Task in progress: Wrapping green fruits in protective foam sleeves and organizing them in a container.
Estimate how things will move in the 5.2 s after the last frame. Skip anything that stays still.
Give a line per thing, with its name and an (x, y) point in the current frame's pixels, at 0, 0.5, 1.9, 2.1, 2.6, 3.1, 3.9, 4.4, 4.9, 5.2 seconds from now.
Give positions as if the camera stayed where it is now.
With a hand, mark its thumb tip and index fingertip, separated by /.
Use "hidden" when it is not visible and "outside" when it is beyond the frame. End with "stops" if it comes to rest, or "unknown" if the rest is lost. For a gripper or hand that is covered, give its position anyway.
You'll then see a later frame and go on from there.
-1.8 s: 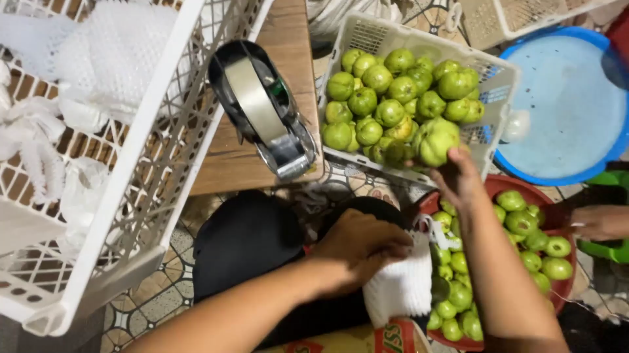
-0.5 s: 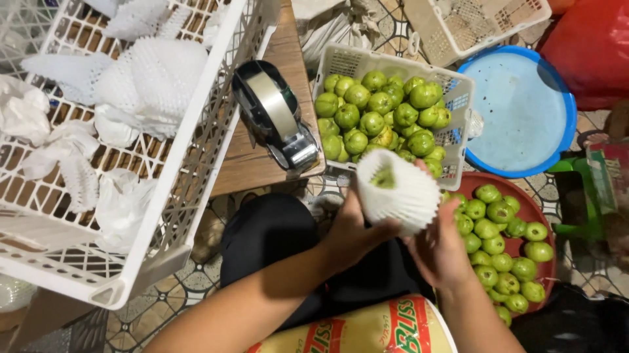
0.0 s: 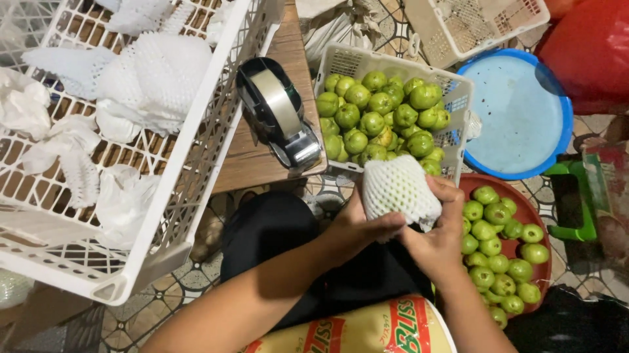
green guava fruit: (397, 192) (391, 194) (502, 298) outside outside outside outside outside outside outside
white foam net sleeve: (399, 193) (391, 194) (496, 297) outside outside outside outside outside outside outside
Bliss cling film roll: (354, 329) (354, 329) outside outside outside outside outside outside outside outside
left hand: (408, 216)/(387, 168) (382, 195)/(369, 168) outside outside outside outside outside outside outside outside
right hand: (395, 218)/(436, 181) (448, 213)/(428, 193) (528, 326)/(485, 260) outside/(528, 301) outside/(524, 323) outside/(525, 325) outside/(530, 327) outside/(523, 330) outside/(523, 329) outside/(529, 336)

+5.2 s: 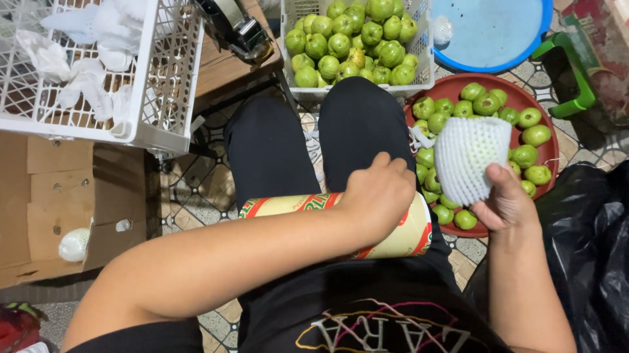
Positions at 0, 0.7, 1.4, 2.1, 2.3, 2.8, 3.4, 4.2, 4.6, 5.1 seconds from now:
green guava fruit: (475, 158) (451, 224) (352, 214) (353, 238) (350, 239) (329, 232) (354, 255) (340, 223) (337, 223) (335, 213)
white foam net sleeve: (472, 159) (461, 239) (352, 215) (353, 241) (350, 241) (327, 234) (354, 255) (340, 224) (337, 223) (335, 215)
Bliss cling film roll: (335, 227) (335, 223) (321, 253) (321, 253) (321, 253) (321, 253) (321, 253) (321, 253) (321, 253) (340, 225)
piece of clear cling film: hidden hidden (371, 288) (360, 222) (356, 222) (328, 223) (354, 253) (334, 227) (342, 223) (335, 215)
left hand: (388, 192)/(398, 190) (363, 217)/(353, 198) (398, 324)/(381, 335) (369, 197)/(367, 202) (366, 190)/(364, 198) (341, 180)/(342, 164) (347, 241)/(346, 230) (319, 192)/(337, 173) (341, 264)/(350, 191) (337, 241)/(354, 193)
right hand: (488, 168)/(469, 135) (500, 261)/(442, 193) (362, 244)/(324, 188) (370, 189)/(377, 196) (365, 182)/(370, 191) (325, 240)/(300, 238) (366, 259)/(337, 223) (353, 218)/(339, 193) (411, 194)/(385, 168) (393, 197)/(408, 151)

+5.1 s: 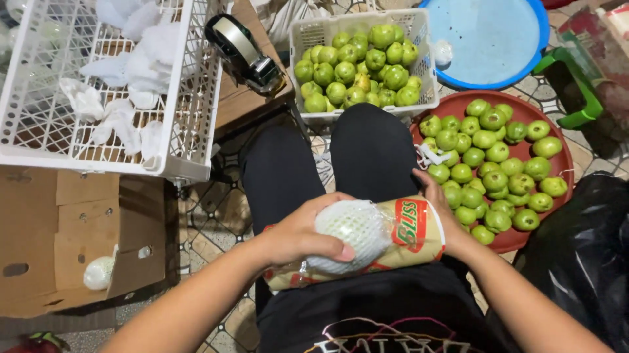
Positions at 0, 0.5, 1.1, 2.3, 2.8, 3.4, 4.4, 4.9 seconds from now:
green guava fruit: (350, 233) (337, 207) (345, 201) (306, 179) (324, 177) (369, 173) (344, 190) (358, 194)
white foam net sleeve: (350, 235) (337, 209) (345, 203) (306, 177) (323, 175) (369, 178) (342, 193) (355, 196)
blue knife: hidden (554, 180) (418, 211) (513, 209) hidden hidden hidden hidden
piece of clear cling film: (350, 235) (339, 208) (349, 201) (314, 169) (325, 170) (369, 173) (348, 191) (358, 194)
left hand: (354, 260)/(367, 213) (337, 217)/(353, 188) (347, 226)/(353, 180) (270, 169)/(319, 144) (308, 191)/(307, 148) (382, 237)/(323, 139) (379, 216)/(327, 155) (372, 218)/(351, 161)
right hand: (405, 215)/(417, 170) (580, 201)/(577, 191) (463, 238)/(439, 208) (547, 209)/(548, 206) (466, 177)/(470, 160) (369, 226)/(405, 155) (364, 219)/(378, 194) (379, 184)/(374, 186)

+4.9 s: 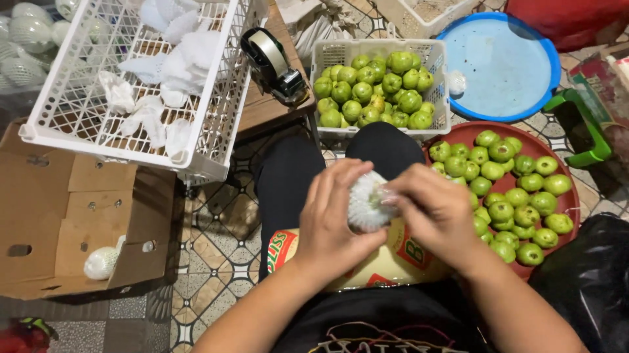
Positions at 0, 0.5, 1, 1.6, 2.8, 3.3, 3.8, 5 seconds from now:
green guava fruit: (371, 201) (390, 237) (383, 177) (358, 209) hidden hidden hidden (326, 213)
white foam net sleeve: (369, 203) (390, 242) (383, 177) (358, 209) hidden hidden hidden (326, 213)
piece of clear cling film: (371, 201) (390, 239) (381, 177) (358, 209) hidden hidden hidden (326, 213)
left hand: (381, 226)/(368, 169) (384, 230)/(402, 201) (352, 154)/(334, 155) (333, 207)/(319, 200) unknown
right hand: (392, 193)/(387, 195) (379, 212)/(376, 190) (367, 214)/(396, 136) (366, 235)/(348, 204) (403, 51)/(395, 56) outside (474, 81)/(478, 85) (320, 202)/(300, 178)

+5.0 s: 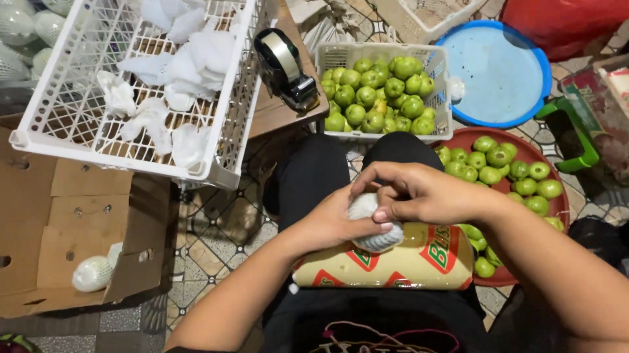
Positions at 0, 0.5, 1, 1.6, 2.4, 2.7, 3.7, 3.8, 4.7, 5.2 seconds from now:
green guava fruit: (374, 222) (381, 231) (397, 216) (391, 230) (391, 233) (393, 253) (397, 226) (405, 219) (303, 158) (306, 129)
white foam net sleeve: (374, 222) (381, 231) (397, 216) (389, 231) (388, 235) (393, 257) (397, 226) (405, 219) (303, 158) (306, 129)
piece of clear cling film: (374, 222) (381, 231) (397, 216) (391, 230) (391, 233) (393, 255) (397, 226) (405, 219) (303, 158) (306, 129)
left hand: (391, 231)/(390, 196) (394, 235)/(392, 208) (403, 276)/(356, 176) (407, 257)/(396, 197) (411, 270)/(409, 214) (403, 245)/(410, 233) (367, 200)/(369, 214) (370, 213)/(365, 219) (305, 158)/(302, 130) (312, 135)/(306, 110)
right hand: (374, 211)/(350, 186) (384, 233)/(385, 177) (416, 259)/(402, 190) (407, 234)/(412, 230) (401, 242)/(401, 247) (385, 235)/(391, 241) (409, 278)/(427, 203) (421, 274)/(418, 181) (323, 77)/(322, 78) (292, 73)/(302, 80)

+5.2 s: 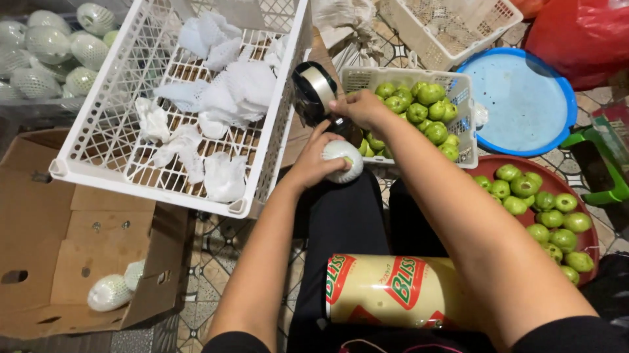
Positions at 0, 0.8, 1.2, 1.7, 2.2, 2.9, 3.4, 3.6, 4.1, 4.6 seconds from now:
green guava fruit: (341, 162) (342, 158) (360, 205) (360, 206) (362, 206) (100, 287) (115, 289) hidden hidden hidden
white foam net sleeve: (341, 162) (342, 158) (360, 205) (360, 206) (362, 206) (100, 287) (115, 289) hidden hidden hidden
Bliss cling film roll: (413, 290) (413, 290) (413, 290) (413, 290) (413, 290) (418, 300) (414, 312) (414, 301) (417, 298) (442, 313)
piece of clear cling film: (341, 162) (342, 158) (360, 205) (360, 206) (362, 206) (100, 287) (115, 289) hidden hidden hidden
white foam net sleeve: (234, 94) (234, 94) (234, 94) (234, 94) (234, 94) (234, 94) (234, 94) (234, 94) (212, 81) (396, 202)
left hand: (349, 169)/(342, 142) (350, 165)/(343, 141) (368, 209)/(360, 178) (359, 201)/(360, 182) (375, 222)/(359, 186) (98, 275)/(78, 281) (48, 252)/(32, 256) (123, 131)/(129, 112) (205, 86)/(185, 71) (388, 217)/(378, 179)
right hand: (329, 105)/(337, 112) (369, 140)/(376, 140) (398, 190)/(380, 162) (361, 207)/(357, 191) (368, 210)/(378, 174) (453, 255)/(440, 241) (443, 266)/(444, 280) (435, 264)/(432, 270) (453, 256)/(447, 249) (436, 220)/(441, 171)

